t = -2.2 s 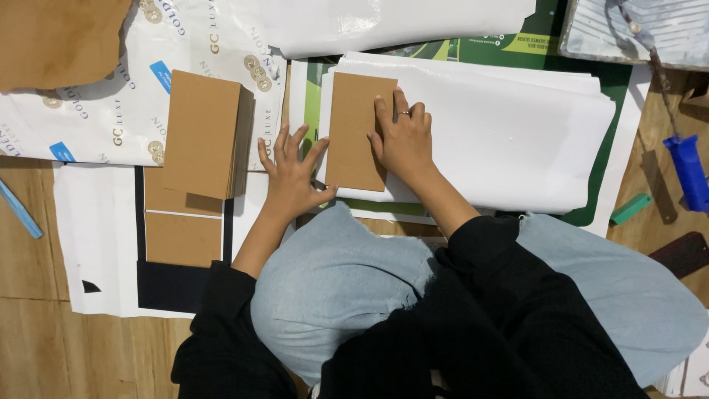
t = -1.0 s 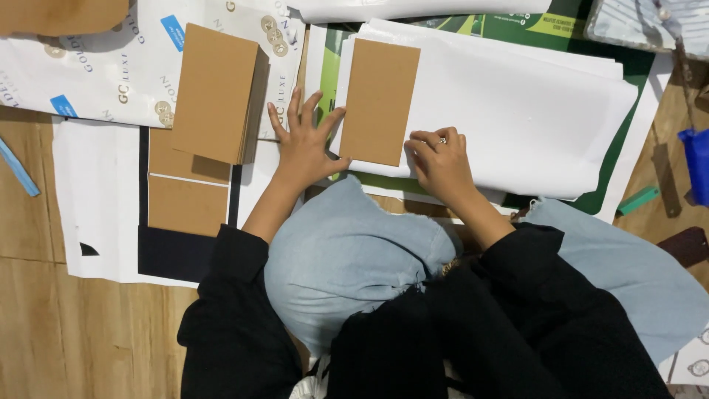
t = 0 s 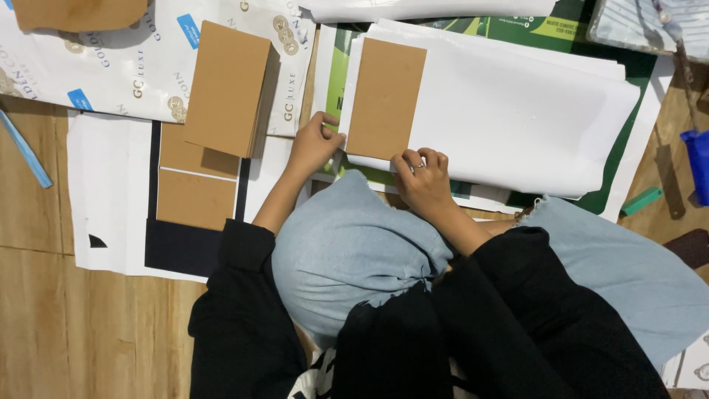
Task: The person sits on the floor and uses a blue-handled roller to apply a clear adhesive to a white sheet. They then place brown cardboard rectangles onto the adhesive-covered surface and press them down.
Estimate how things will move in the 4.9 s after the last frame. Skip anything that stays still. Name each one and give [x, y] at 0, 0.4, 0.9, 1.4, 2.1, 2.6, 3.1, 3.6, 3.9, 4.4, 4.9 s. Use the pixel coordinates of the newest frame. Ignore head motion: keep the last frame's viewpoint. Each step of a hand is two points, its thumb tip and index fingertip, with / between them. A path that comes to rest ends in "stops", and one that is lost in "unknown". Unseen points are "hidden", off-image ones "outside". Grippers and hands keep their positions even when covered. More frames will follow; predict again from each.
left hand: [340, 139]/[337, 126] [347, 149]/[337, 139] [344, 151]/[333, 130] [343, 150]/[333, 129] [345, 147]/[346, 102] [344, 147]/[349, 98] [344, 147]/[349, 98] [348, 145]/[349, 99] [348, 149]/[351, 101] [345, 118]/[342, 78] [361, 63]/[358, 51]
right hand: [402, 170]/[396, 162] [396, 169]/[397, 157] [398, 160]/[398, 148] [399, 158]/[398, 147] [407, 161]/[405, 144] [405, 160]/[404, 143] [404, 161]/[403, 143] [408, 148]/[410, 139] [402, 109]/[411, 64] stops

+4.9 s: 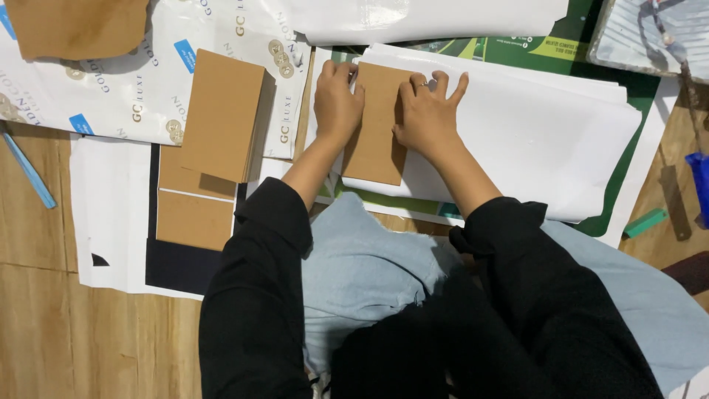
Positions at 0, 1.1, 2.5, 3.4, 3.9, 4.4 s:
left hand: [356, 86]/[353, 74] [350, 78]/[342, 79] [356, 76]/[337, 79] [356, 80]/[338, 73] [336, 173]/[338, 169] [331, 177]/[339, 171]
right hand: [397, 127]/[408, 88] [398, 133]/[405, 96] [400, 129]/[401, 108] [390, 111]/[386, 78] [365, 177]/[364, 156] [367, 175]/[360, 166]

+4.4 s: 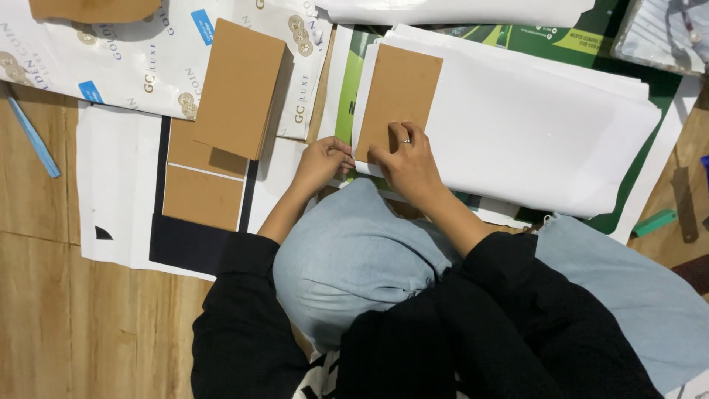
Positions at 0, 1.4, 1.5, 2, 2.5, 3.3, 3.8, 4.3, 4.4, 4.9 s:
brown cardboard rectangle: [239, 89] [239, 89] [239, 89] [239, 89] [239, 89] [237, 85] [231, 80] [193, 45] [192, 13] [611, 137]
left hand: [344, 158]/[352, 152] [335, 157]/[351, 152] [338, 154]/[351, 151] [342, 155]/[351, 152] [347, 143]/[347, 137] [272, 108]/[210, 65] [262, 105]/[194, 68] [200, 75]/[188, 60] [202, 61]/[195, 29] [613, 133]/[622, 135]
right hand: [380, 158]/[374, 147] [377, 169]/[373, 146] [377, 164]/[374, 144] [378, 167]/[374, 147] [371, 174]/[374, 151] [656, 126]/[661, 109] outside [670, 158]/[668, 151] [672, 152]/[668, 146] outside/[696, 181]

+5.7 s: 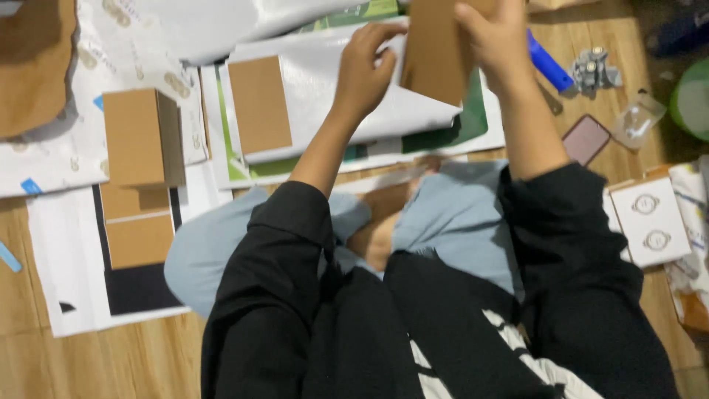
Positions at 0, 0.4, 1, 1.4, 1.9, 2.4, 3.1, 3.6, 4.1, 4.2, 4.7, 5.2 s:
brown cardboard rectangle: [441, 42] [452, 56] [423, 60] [420, 66] [419, 66] [418, 69] [419, 71] [419, 70] [418, 74] [418, 75] [418, 75] [423, 68]
left hand: [383, 57]/[406, 33] [370, 71]/[377, 45] [366, 78]/[374, 52] [380, 93]/[376, 47] [387, 115]/[383, 77] [397, 120]/[394, 88] [398, 121]/[395, 89] [397, 120]/[395, 90] [397, 120]/[395, 90] [395, 121]/[394, 92] [390, 118]/[391, 95] [392, 114]/[394, 95]
right hand: [456, 5]/outside [462, 49]/[482, 15] [432, 55]/[444, 23] [430, 62]/[441, 30] [429, 64]/[441, 32] [428, 67]/[440, 34] [428, 69]/[440, 37] [426, 69]/[441, 38] [423, 76]/[441, 51] [422, 79]/[441, 64] [428, 77]/[427, 59] [468, 80]/[463, 83]

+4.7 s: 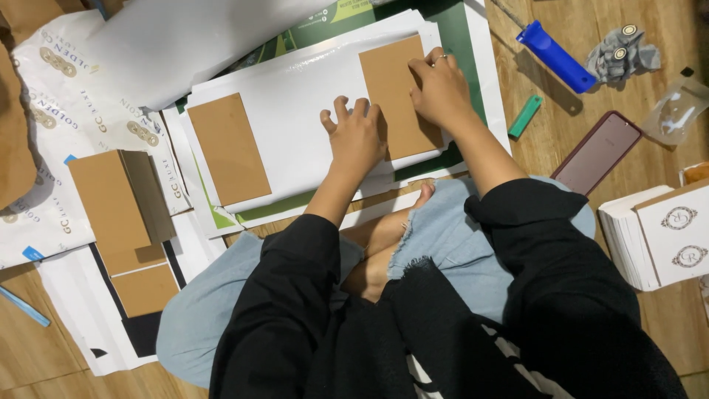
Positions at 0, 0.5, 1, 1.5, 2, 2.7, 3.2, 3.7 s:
left hand: [375, 143]/[373, 118] [375, 142]/[375, 122] [384, 137]/[391, 109] [415, 157]/[421, 151] [411, 158]/[417, 148] [414, 126]/[410, 128] [421, 137]/[409, 130] [377, 70]/[384, 33]
right hand: [415, 89]/[412, 67] [462, 91]/[457, 93] [442, 136]/[458, 128] [448, 135]/[456, 121] [430, 132]/[437, 123] [439, 117]/[437, 136] [424, 98]/[438, 93] [408, 85]/[432, 65]

